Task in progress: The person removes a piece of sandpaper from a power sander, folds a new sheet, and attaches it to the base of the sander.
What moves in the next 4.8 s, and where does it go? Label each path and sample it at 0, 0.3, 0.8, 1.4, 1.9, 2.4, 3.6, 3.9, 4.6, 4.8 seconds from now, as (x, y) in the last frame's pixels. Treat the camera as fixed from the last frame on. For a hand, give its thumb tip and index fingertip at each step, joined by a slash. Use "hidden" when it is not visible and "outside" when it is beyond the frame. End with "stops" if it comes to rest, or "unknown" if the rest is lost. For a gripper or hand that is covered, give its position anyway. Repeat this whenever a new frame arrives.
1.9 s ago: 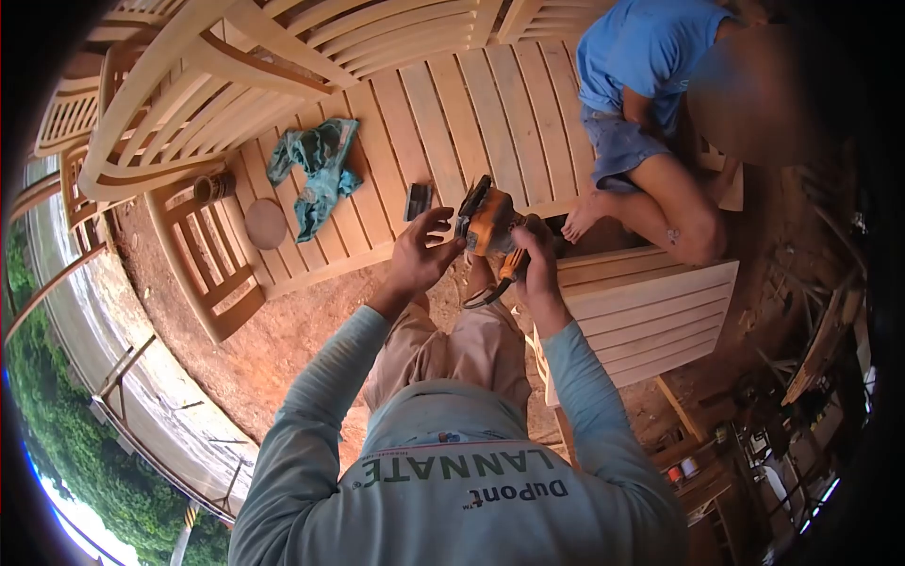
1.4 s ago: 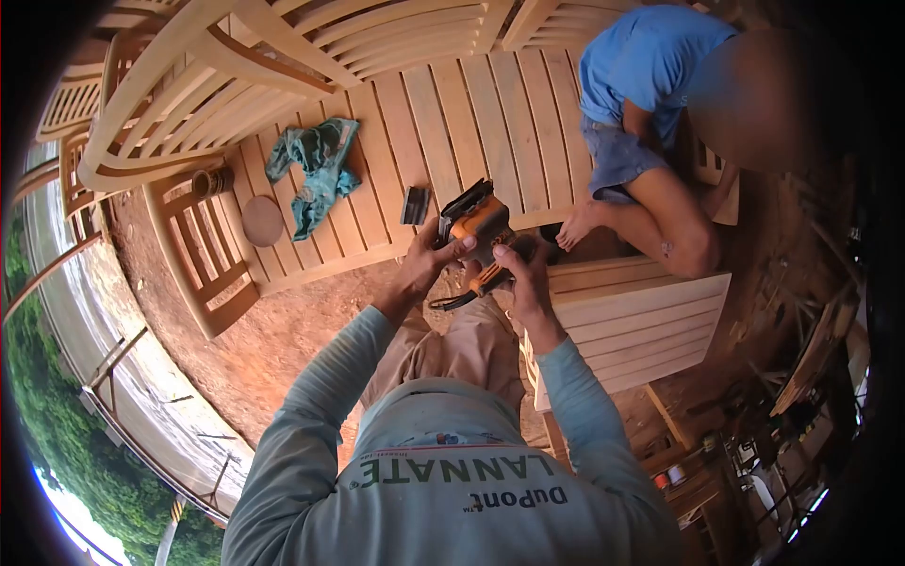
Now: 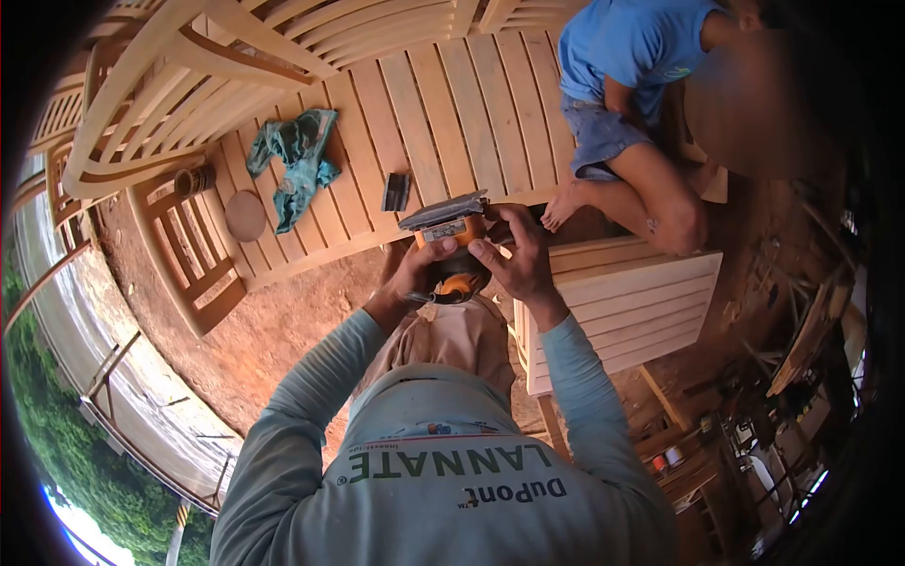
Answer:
orange and black power sander: (451, 242) (456, 247) (461, 251) (463, 251) (462, 255) (460, 261) (463, 253) (461, 254) (452, 268) (448, 266)
worn dark gray sandpaper sheet: (443, 208) (451, 212) (462, 219) (465, 219) (465, 223) (461, 228) (464, 220) (463, 222) (459, 226) (462, 211)
left hand: (445, 240)/(472, 236) (454, 240)/(474, 237) (463, 245)/(480, 239) (465, 249)/(477, 238) (465, 253)/(474, 240) (463, 254)/(480, 248) (468, 257)/(473, 239) (468, 256)/(471, 242) (461, 280)/(437, 246) (459, 272)/(441, 243)
right hand: (472, 244)/(488, 209) (471, 256)/(493, 215) (480, 260)/(495, 230) (482, 263)/(498, 238) (480, 268)/(499, 244) (473, 272)/(498, 243) (474, 262)/(508, 273) (479, 258)/(481, 252) (473, 208)/(473, 209) (489, 189)/(487, 189)

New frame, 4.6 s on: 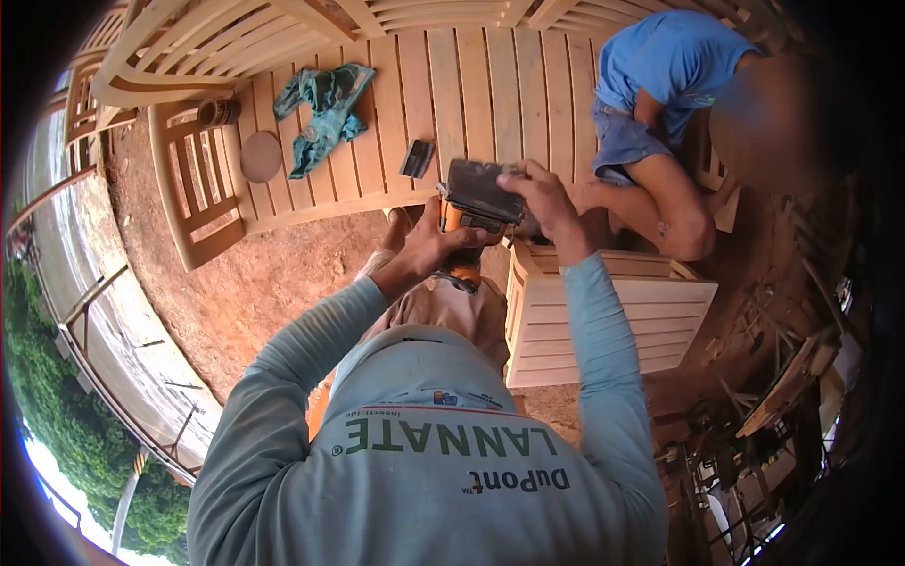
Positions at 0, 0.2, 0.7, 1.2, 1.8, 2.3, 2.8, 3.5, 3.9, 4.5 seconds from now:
orange and black power sander: (471, 226) (467, 224) (479, 222) (483, 225) (481, 231) (480, 237) (489, 233) stops
worn dark gray sandpaper sheet: (484, 188) (493, 171) (509, 180) (514, 182) (514, 173) (510, 180) (525, 182) (527, 178) (530, 180) (534, 182)
left hand: (480, 236)/(458, 205) (479, 228)/(462, 203) (488, 222)/(477, 205) (492, 224)/(491, 214) (488, 223)/(501, 226) (485, 225)/(500, 235) (499, 231)/(500, 233) (505, 230)/(511, 236) (502, 226)/(505, 235) (502, 225)/(504, 227)
right hand: (502, 173)/(500, 176) (524, 154)/(520, 156) (547, 182)/(554, 184) (546, 180)/(553, 179) (524, 228)/(528, 208) (518, 222)/(524, 204) (529, 221)/(536, 206) (511, 223)/(508, 206) (511, 209)/(515, 196) (515, 209)/(519, 197)

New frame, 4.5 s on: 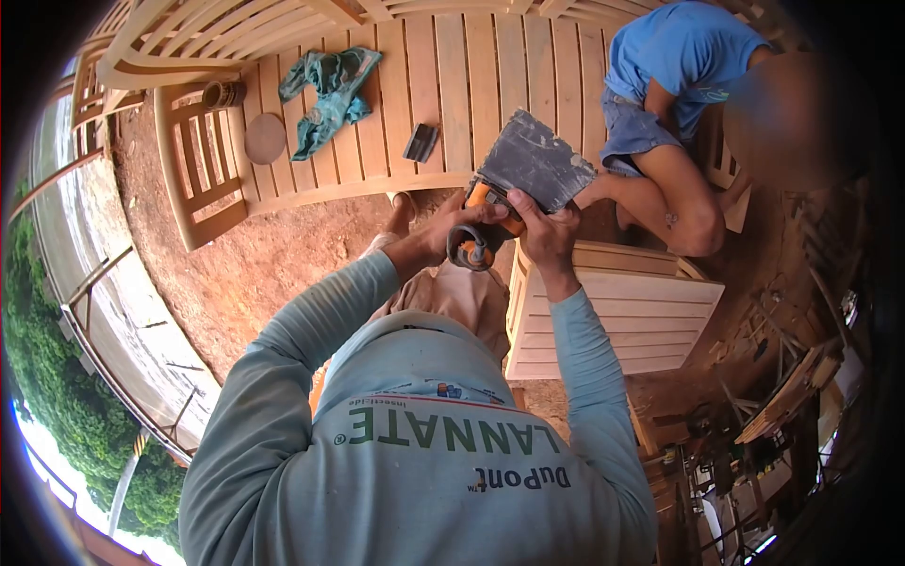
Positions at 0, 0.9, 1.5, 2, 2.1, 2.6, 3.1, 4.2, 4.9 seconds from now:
orange and black power sander: (489, 212) (458, 215) (474, 224) (504, 308) (501, 324) (445, 331) (384, 298) (374, 266) (376, 267)
worn dark gray sandpaper sheet: (534, 163) (640, 125) (605, 196) (532, 365) (521, 384) (449, 360) (368, 335) (373, 312) (374, 331)
left hand: (500, 207)/(503, 210) (461, 203)/(471, 208) (477, 223)/(479, 214) (506, 325)/(517, 300) (503, 336)/(512, 310) (438, 342)/(464, 332) (381, 305)/(384, 299) (375, 280)/(382, 256) (383, 323)/(384, 314)
right hand: (514, 191)/(519, 179) (606, 158)/(594, 146) (608, 214)/(581, 203) (523, 363)/(511, 350) (512, 382)/(502, 367) (445, 354)/(446, 341) (368, 323)/(375, 314) (371, 295)/(374, 289) (362, 321)/(371, 316)

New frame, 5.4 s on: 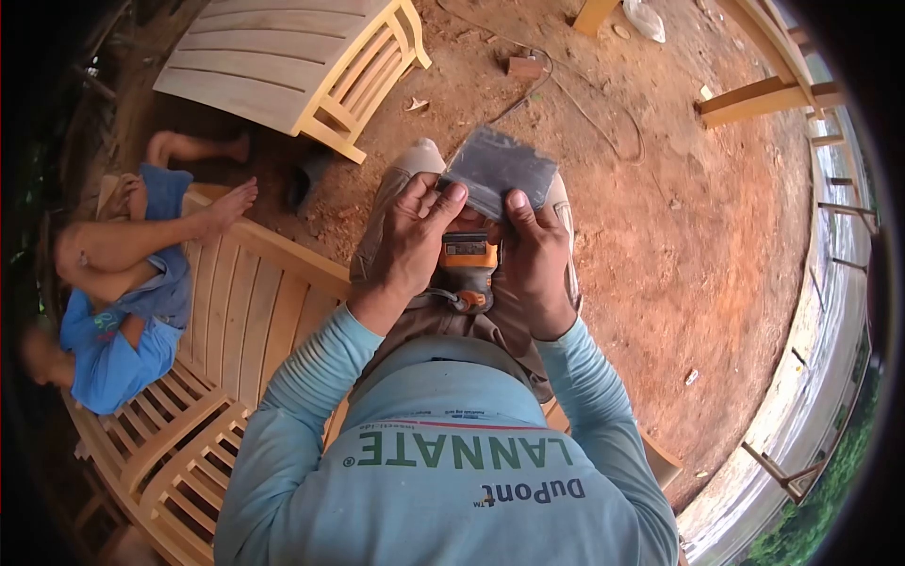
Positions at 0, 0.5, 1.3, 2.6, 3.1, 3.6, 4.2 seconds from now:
worn dark gray sandpaper sheet: (499, 171) (493, 160) (470, 185) (461, 197) stops
left hand: (461, 186)/(463, 187) (447, 180)/(448, 173) (438, 226)/(425, 222) (426, 239)/(417, 237) (424, 239)/(416, 238) (450, 230)/(427, 153) (440, 232)/(438, 160)
right hand: (513, 196)/(501, 192) (490, 195)/(498, 169) (501, 227)/(505, 223) (499, 237)/(509, 231) (502, 236)/(508, 229) stops

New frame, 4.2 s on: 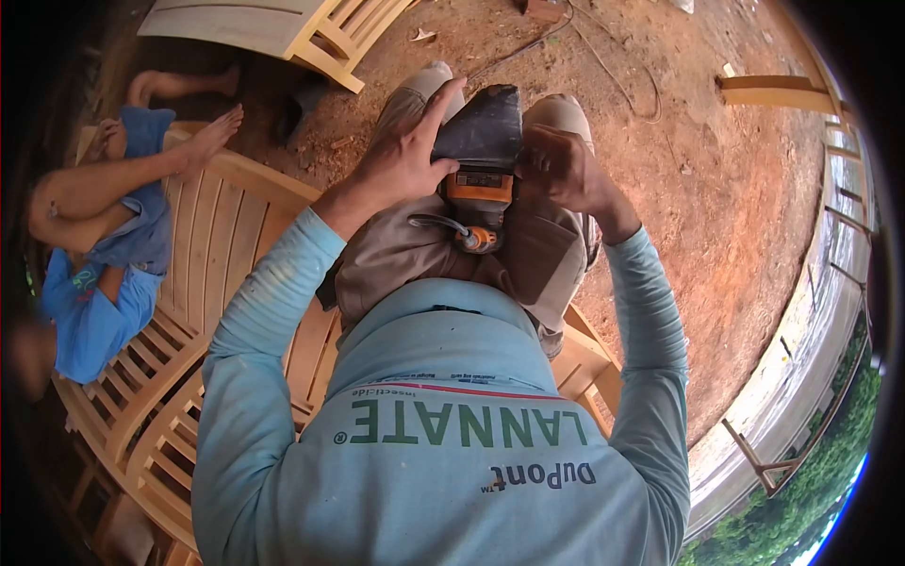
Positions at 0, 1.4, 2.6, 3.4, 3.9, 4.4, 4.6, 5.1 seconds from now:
worn dark gray sandpaper sheet: (482, 127) (482, 121) (479, 110) (487, 92) (496, 127) (486, 129) stops
left hand: (453, 158)/(461, 75) (439, 165)/(449, 77) (470, 120)/(431, 68) (430, 93)/(422, 55) (450, 151)/(442, 100) (442, 160)/(445, 123) (443, 162)/(444, 136) (440, 165)/(440, 143)
right hand: (519, 168)/(525, 157) (524, 166)/(523, 155) (510, 132)/(499, 135) (538, 117)/(538, 131) (529, 153)/(536, 162) (521, 167)/(533, 166) stops

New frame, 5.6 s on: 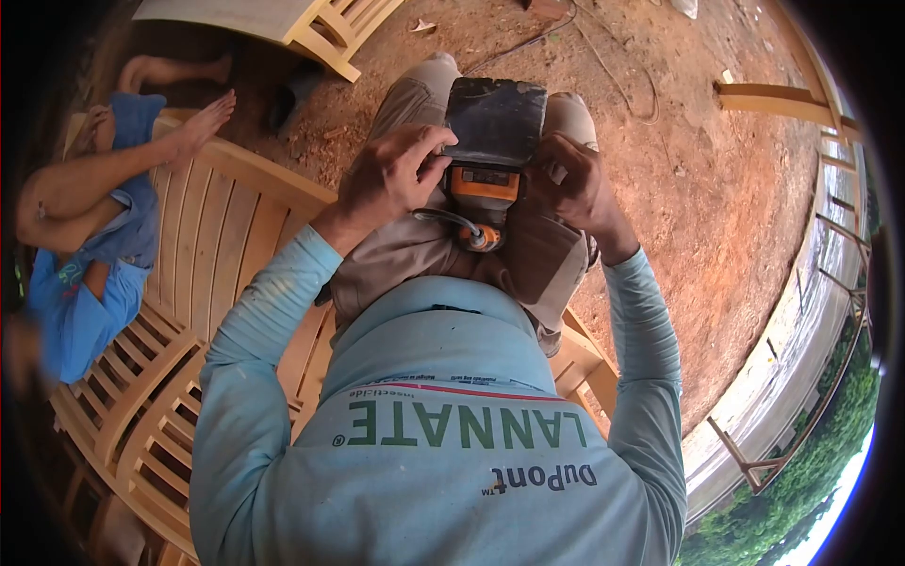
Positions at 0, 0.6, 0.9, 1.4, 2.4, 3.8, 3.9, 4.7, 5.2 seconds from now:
orange and black power sander: (484, 190) (484, 190) (484, 190) (484, 190) (492, 216) stops
worn dark gray sandpaper sheet: (493, 120) (494, 125) (494, 121) (500, 128) (510, 147) stops
left hand: (444, 157)/(451, 138) (442, 159)/(451, 133) (445, 158)/(446, 125) (453, 171)/(433, 132) (446, 171)/(456, 146) (450, 185)/(448, 174) (450, 184)/(448, 173) (445, 187)/(444, 170) (478, 187)/(477, 84)
right hand: (533, 172)/(542, 165) (535, 172)/(545, 166) (533, 173)/(545, 168) (531, 177)/(539, 168) (540, 198)/(552, 193) (534, 205)/(556, 203) (535, 206)/(556, 204) (530, 208)/(554, 205) (529, 208)/(547, 202)

